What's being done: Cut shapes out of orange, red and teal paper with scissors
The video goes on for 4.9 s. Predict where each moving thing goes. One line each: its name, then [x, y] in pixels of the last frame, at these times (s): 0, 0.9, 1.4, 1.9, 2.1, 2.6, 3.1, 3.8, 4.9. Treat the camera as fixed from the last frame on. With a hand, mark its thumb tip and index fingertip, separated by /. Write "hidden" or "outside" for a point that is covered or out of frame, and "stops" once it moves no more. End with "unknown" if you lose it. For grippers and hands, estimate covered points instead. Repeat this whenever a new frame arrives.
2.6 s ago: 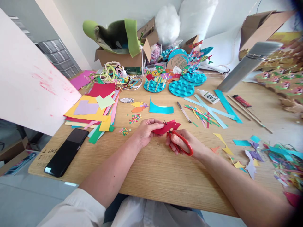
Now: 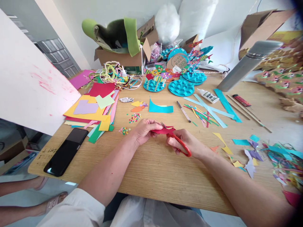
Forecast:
red paper shape: [163, 131] [161, 127] [160, 125] stops

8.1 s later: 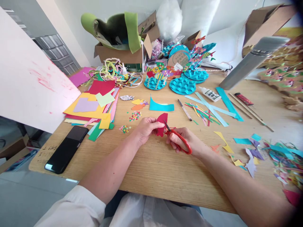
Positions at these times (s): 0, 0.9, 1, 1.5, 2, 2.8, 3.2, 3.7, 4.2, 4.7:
left hand: [166, 125]/[166, 127] [167, 125]/[166, 126] [167, 125]/[165, 126] [165, 120]/[160, 121] [167, 124]/[164, 124] stops
right hand: [166, 137]/[171, 145] [165, 139]/[173, 145] [165, 137]/[172, 144] [171, 132]/[170, 144] [170, 130]/[170, 143] [169, 133]/[171, 144] [167, 135]/[171, 144] [168, 134]/[171, 144] [166, 136]/[170, 144] [165, 135]/[171, 144]

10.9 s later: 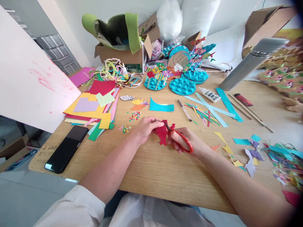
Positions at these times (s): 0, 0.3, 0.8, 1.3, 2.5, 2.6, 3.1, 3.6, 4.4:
red paper shape: [162, 132] [162, 132] [161, 132] [160, 132] [159, 133] [159, 133] [159, 133] [158, 132] [156, 132]

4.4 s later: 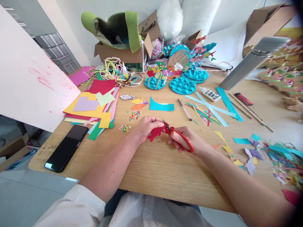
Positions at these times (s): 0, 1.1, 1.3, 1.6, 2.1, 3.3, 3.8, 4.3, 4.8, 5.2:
red-handled scissors: [177, 136] [177, 137] [177, 137] [177, 137] [176, 137] [191, 124] [196, 121] [184, 144] [227, 154] [208, 129]
red paper shape: [156, 132] [154, 132] [154, 131] [154, 132] [153, 130] [153, 124] [150, 120] [149, 116] [141, 105] [140, 100]
red paper offcut strip: hidden hidden hidden hidden hidden [174, 128] [178, 119] [176, 134] [208, 166] [208, 166]
left hand: [165, 125]/[163, 125] [164, 126]/[163, 127] [164, 126]/[163, 127] [165, 127]/[163, 127] [165, 126]/[162, 127] [160, 116]/[158, 117] [156, 113]/[153, 113] [148, 109]/[144, 110] [137, 104]/[134, 105] [135, 100]/[132, 100]
right hand: [167, 134]/[172, 144] [165, 134]/[171, 145] [166, 134]/[171, 145] [166, 135]/[173, 146] [166, 137]/[175, 146] [181, 117]/[179, 129] [184, 114]/[184, 118] [183, 139]/[179, 141] [210, 142]/[211, 138] [196, 120]/[197, 123]

